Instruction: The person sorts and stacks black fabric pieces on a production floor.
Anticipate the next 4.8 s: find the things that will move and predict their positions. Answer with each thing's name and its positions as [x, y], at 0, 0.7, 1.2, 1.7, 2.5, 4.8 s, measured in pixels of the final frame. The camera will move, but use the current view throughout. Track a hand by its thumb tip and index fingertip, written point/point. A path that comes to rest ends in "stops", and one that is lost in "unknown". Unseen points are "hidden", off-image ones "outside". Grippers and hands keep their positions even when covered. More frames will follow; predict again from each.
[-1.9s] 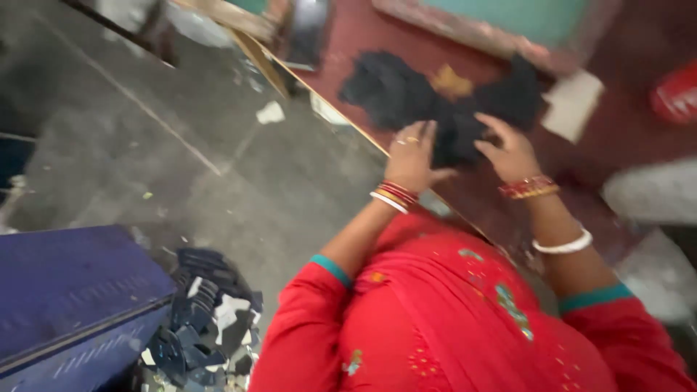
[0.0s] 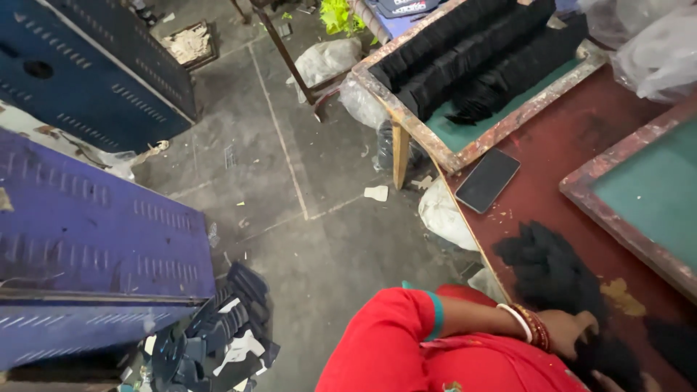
thick stack of black fabric pieces: [606, 359] [583, 324] [582, 319] [585, 320] [588, 312] [604, 318]
left hand: [575, 359]/[596, 332] [554, 340]/[559, 313] [548, 327]/[552, 315] [550, 335]/[558, 315] [558, 319]/[561, 304] [576, 323]/[591, 297]

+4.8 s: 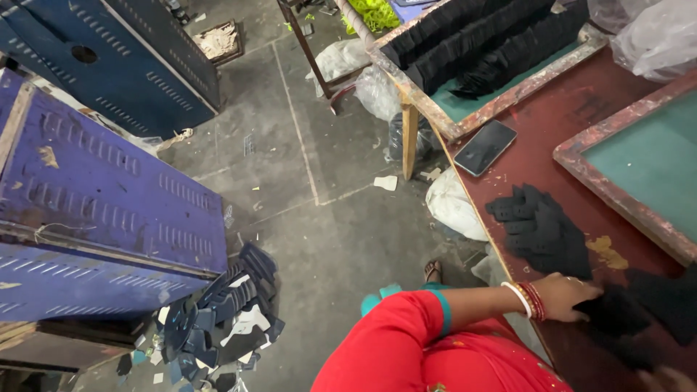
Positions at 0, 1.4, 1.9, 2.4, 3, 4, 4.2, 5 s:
thick stack of black fabric pieces: [614, 316] [608, 324] [562, 301] [566, 268] [561, 258] [575, 270] [571, 278] [571, 291]
left hand: [585, 319]/[602, 294] [578, 320]/[602, 298] [541, 308]/[554, 283] [550, 292]/[558, 268] [547, 283]/[524, 222] [563, 290]/[574, 244] [566, 305]/[576, 246] [549, 312]/[567, 249]

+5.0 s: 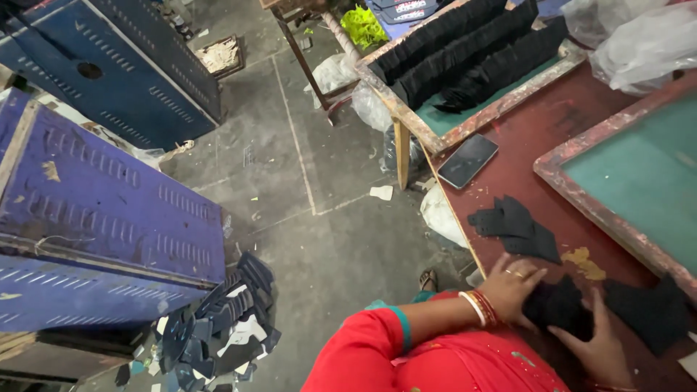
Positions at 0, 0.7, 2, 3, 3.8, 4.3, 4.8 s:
thick stack of black fabric pieces: [559, 308] [564, 325] [583, 258] [548, 195] [531, 177] [503, 160] [503, 160]
left hand: [537, 329]/[552, 266] [546, 342]/[563, 299] [544, 182]/[563, 183] [529, 239]/[548, 206] [531, 234]/[544, 197] [533, 219]/[543, 179] [464, 185]/[473, 149]
right hand: [551, 328]/[595, 288] [549, 342]/[582, 315] [521, 270]/[562, 253] [539, 237]/[567, 222] [544, 232]/[551, 223] [567, 230]/[586, 216] outside

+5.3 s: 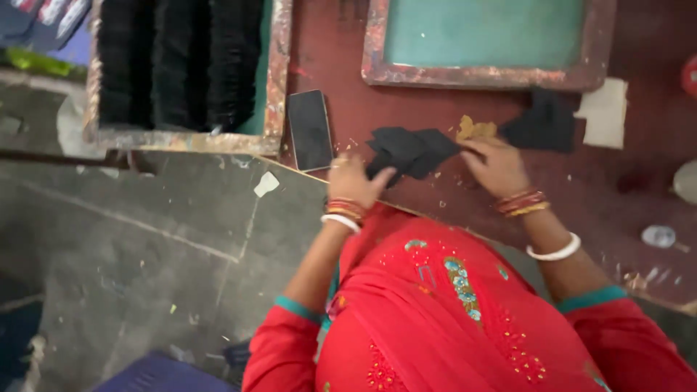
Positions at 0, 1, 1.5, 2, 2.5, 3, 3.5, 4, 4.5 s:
pile of black fabric pieces: [409, 152] [396, 134] [391, 139] [405, 135] [382, 152] [399, 134] [403, 137] [406, 129] [450, 140]
left hand: [388, 168]/[359, 162] [394, 145]/[386, 133] [401, 149]/[391, 140] [398, 145]/[392, 122] [384, 152]/[379, 134] [403, 146]/[390, 124] [400, 144]/[386, 125] [410, 140]/[397, 122] [307, 140]/[297, 124]
right hand: [464, 155]/[466, 139] [468, 129]/[459, 100] [408, 143]/[406, 112] [437, 119]/[429, 87] [396, 141]/[388, 115] [417, 121]/[415, 95] [416, 124]/[414, 103] [421, 123]/[423, 102] [464, 140]/[476, 120]

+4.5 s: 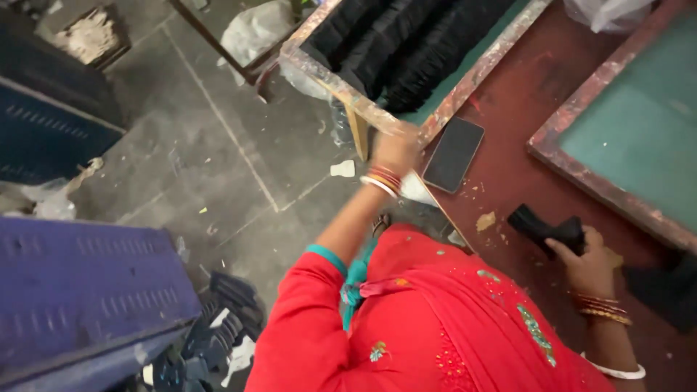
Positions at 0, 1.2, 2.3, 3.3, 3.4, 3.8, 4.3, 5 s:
pile of black fabric pieces: [548, 231] [513, 232] [493, 190] [486, 164] stops
thin stack of black fabric pieces: [664, 292] [664, 292] [664, 292] [664, 292] [670, 331] [618, 315] [608, 316] [594, 308]
left hand: [422, 153]/[424, 136] [457, 155]/[496, 137] [468, 198]/[476, 157] [600, 318]/[613, 307] [635, 346]/[657, 325] [596, 324]/[619, 316] [584, 339]/[593, 323] [595, 338]/[602, 313]
right hand: [548, 242]/[570, 233] [499, 239]/[520, 224] [490, 192]/[513, 173] outside outside outside [615, 349]/[613, 338] [643, 366]/[642, 356]

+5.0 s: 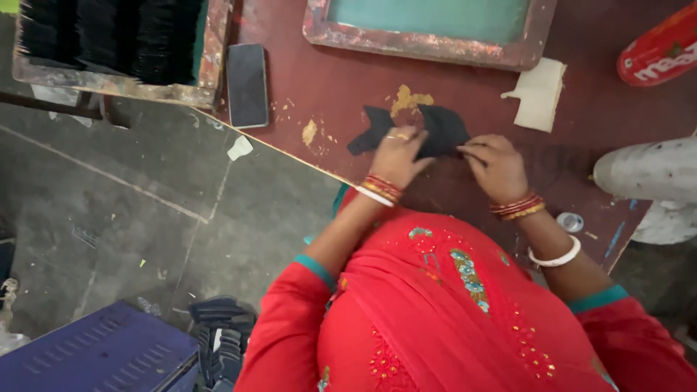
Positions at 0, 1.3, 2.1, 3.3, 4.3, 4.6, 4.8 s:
thin stack of black fabric pieces: [427, 131] [421, 119] [425, 116] [402, 123] [377, 98] [387, 95] [393, 98]
left hand: [427, 158]/[421, 133] [436, 149]/[428, 140] [408, 138]/[393, 110] [427, 148]/[422, 125] [371, 122]/[361, 113] [370, 117]/[362, 104] [370, 118]/[366, 102]
right hand: [468, 155]/[463, 147] [453, 136]/[442, 126] [488, 139]/[485, 130] [445, 134]/[438, 127] [386, 105]/[386, 84] [392, 110]/[394, 93] [398, 107]/[399, 86]

